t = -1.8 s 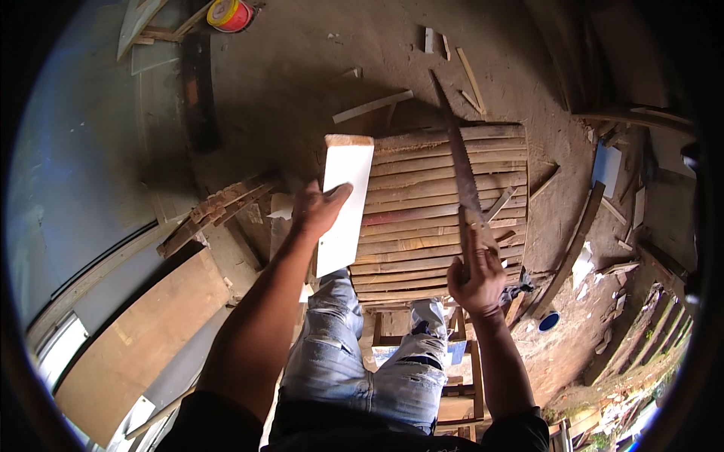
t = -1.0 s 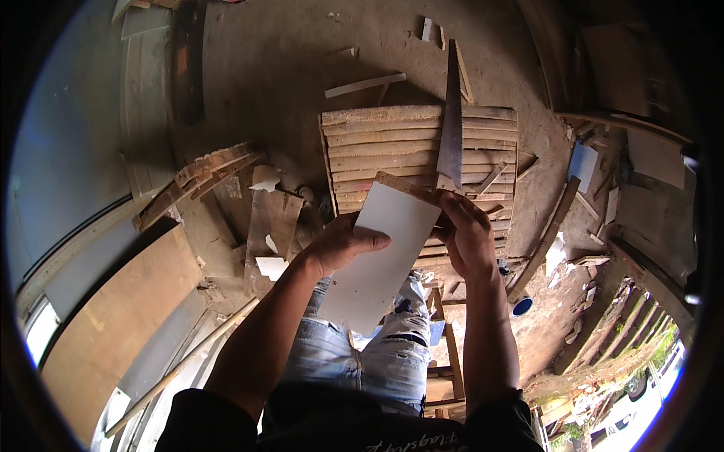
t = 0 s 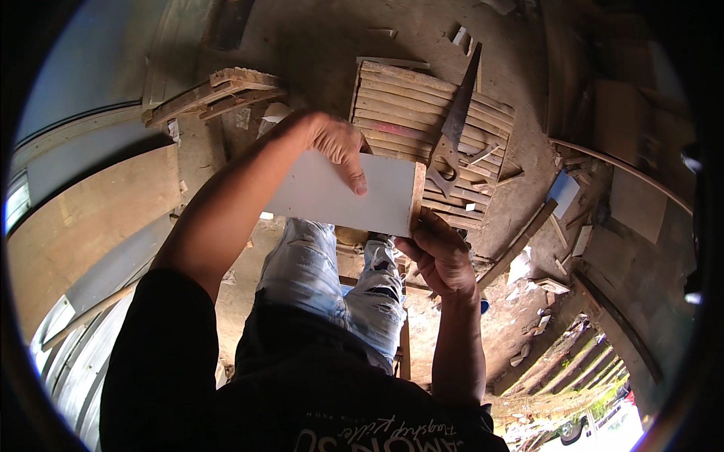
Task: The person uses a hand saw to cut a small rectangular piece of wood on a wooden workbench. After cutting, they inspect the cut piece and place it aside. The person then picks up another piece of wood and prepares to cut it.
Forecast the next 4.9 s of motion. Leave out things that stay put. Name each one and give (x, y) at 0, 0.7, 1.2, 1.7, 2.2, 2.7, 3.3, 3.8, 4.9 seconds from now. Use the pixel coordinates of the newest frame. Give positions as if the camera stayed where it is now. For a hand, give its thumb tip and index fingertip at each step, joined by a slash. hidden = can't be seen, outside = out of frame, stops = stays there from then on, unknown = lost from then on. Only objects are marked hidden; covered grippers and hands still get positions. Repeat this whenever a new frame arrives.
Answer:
long white-faced wooden board: (343, 192) (396, 192) (389, 164) stops
left hand: (360, 195)/(358, 186) (400, 166)/(402, 168) (296, 214)/(293, 208) (294, 351)/(297, 348) (309, 366)/(303, 355) (283, 395)/(288, 382) (269, 324)/(266, 316) (307, 352)/(305, 353) (260, 187)/(237, 194)
right hand: (419, 228)/(406, 208) (443, 212)/(449, 199) (428, 331)/(427, 326) (422, 355)/(418, 351) (436, 355)/(432, 353) (421, 371)/(417, 371) (438, 347)/(441, 338) (423, 363)/(424, 355) (424, 222)/(428, 218)

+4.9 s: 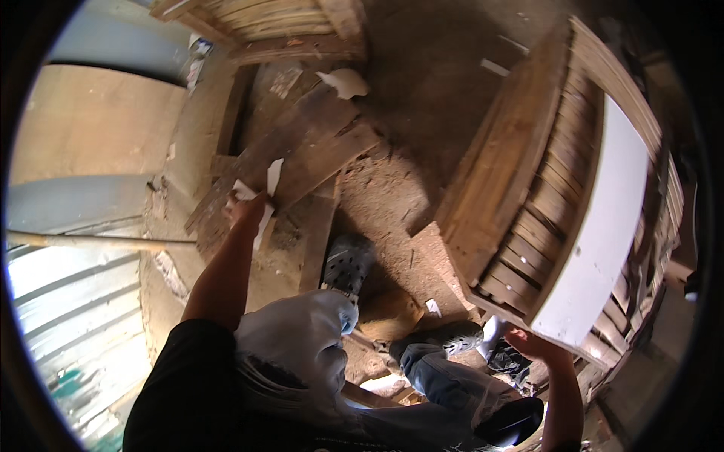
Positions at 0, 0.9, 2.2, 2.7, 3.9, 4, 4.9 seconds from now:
long white-faced wooden board: (600, 220) (607, 215) (568, 297) (544, 295) (535, 349) (535, 349) (553, 319)
small white-faced wooden piece: (253, 206) (570, 307) (585, 278) (549, 255) (549, 364) (549, 365) (532, 246)
left hand: (267, 194)/(230, 191) (608, 384)/(614, 201) (593, 420)/(613, 67) (605, 389)/(588, 74) (525, 437)/(640, 240) (525, 437)/(640, 246) (563, 240)/(539, 171)
right hand: (505, 336)/(510, 329) (567, 287)/(630, 246) (499, 420)/(562, 341) (489, 421)/(538, 340) (481, 426)/(566, 314) (482, 422)/(568, 313) (524, 396)/(605, 290)

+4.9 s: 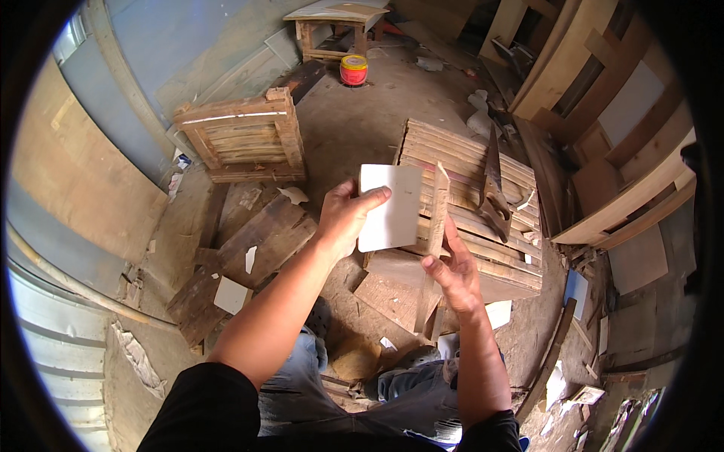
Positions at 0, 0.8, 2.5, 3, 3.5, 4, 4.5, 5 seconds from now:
long white-faced wooden board: (433, 249) (424, 248) (421, 251) stops
small white-faced wooden piece: (389, 207) (419, 214) (413, 217) (413, 217) (409, 218) (407, 218) (409, 222) (406, 228)
left hand: (388, 190)/(381, 183) (420, 216)/(418, 186) (417, 205)/(412, 170) (419, 210)/(408, 168) (423, 213)/(405, 170) (424, 210)/(404, 171) (424, 221)/(412, 171) (424, 237)/(414, 172)
right hand: (421, 258)/(441, 214) (411, 269)/(431, 215) (409, 275)/(423, 220) (411, 275)/(423, 221) (410, 272)/(420, 221) (413, 272)/(419, 223) (412, 279)/(418, 226) (406, 293)/(419, 227)

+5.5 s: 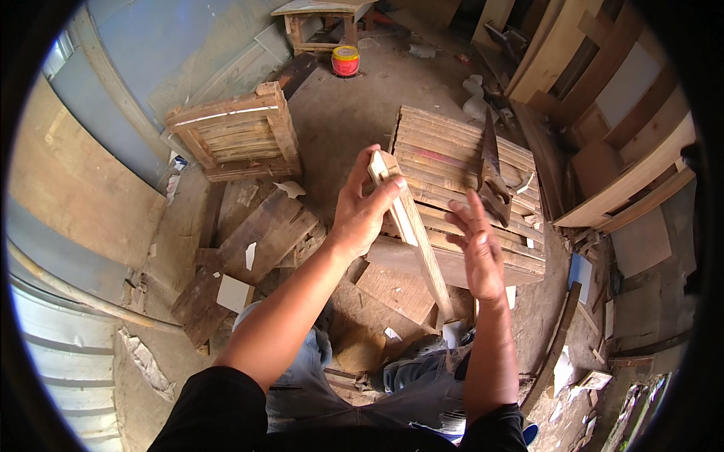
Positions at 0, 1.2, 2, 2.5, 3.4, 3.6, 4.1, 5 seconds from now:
hand saw with wooden handle: (490, 165) (490, 165) (502, 164) (433, 212) (404, 217) (403, 218) (401, 219) (397, 219)
long white-faced wooden board: (419, 234) (413, 206) (414, 205) (403, 207) (411, 204) stops
small white-faced wooden piece: (390, 198) (366, 191) stops
left hand: (399, 181)/(383, 149) (353, 157)/(345, 160) (353, 161)/(338, 165) (353, 162)/(333, 168) stops
right hand: (480, 235)/(470, 193) (498, 222)/(510, 195) (506, 195)/(512, 165) (456, 292)/(480, 259) (429, 297)/(451, 267) (425, 298)/(447, 268) stops

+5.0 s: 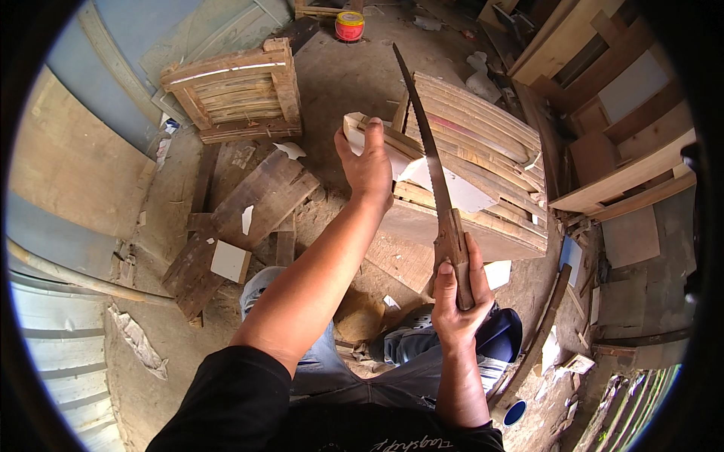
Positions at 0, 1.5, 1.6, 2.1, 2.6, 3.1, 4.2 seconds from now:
left hand: (373, 120)/(346, 128) (392, 122)/(347, 126) stops
right hand: (444, 265)/(469, 235) (446, 263)/(465, 235) (446, 264)/(465, 237) (449, 266)/(468, 240) (452, 273)/(471, 245) stops

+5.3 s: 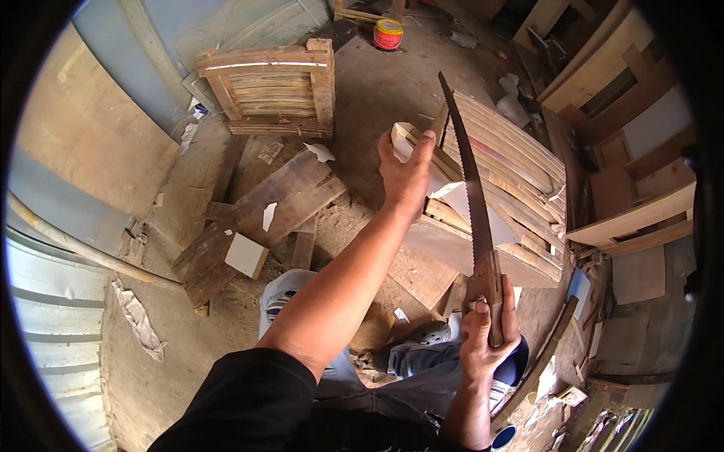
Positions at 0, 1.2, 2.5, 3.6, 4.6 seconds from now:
hand saw with wooden handle: (477, 203) (478, 211) (478, 216) (480, 213) (541, 214)
long white-faced wooden board: (456, 192) (457, 192) (459, 190) (460, 189) (476, 192)
left hand: (428, 133)/(394, 133) (434, 136)/(393, 130) (433, 134)/(392, 130) (431, 134)/(392, 132) (434, 136)/(411, 126)
right hand: (480, 304)/(499, 281) (479, 310)/(496, 285) (473, 315)/(496, 288) (481, 303)/(504, 277) (507, 246)/(521, 238)

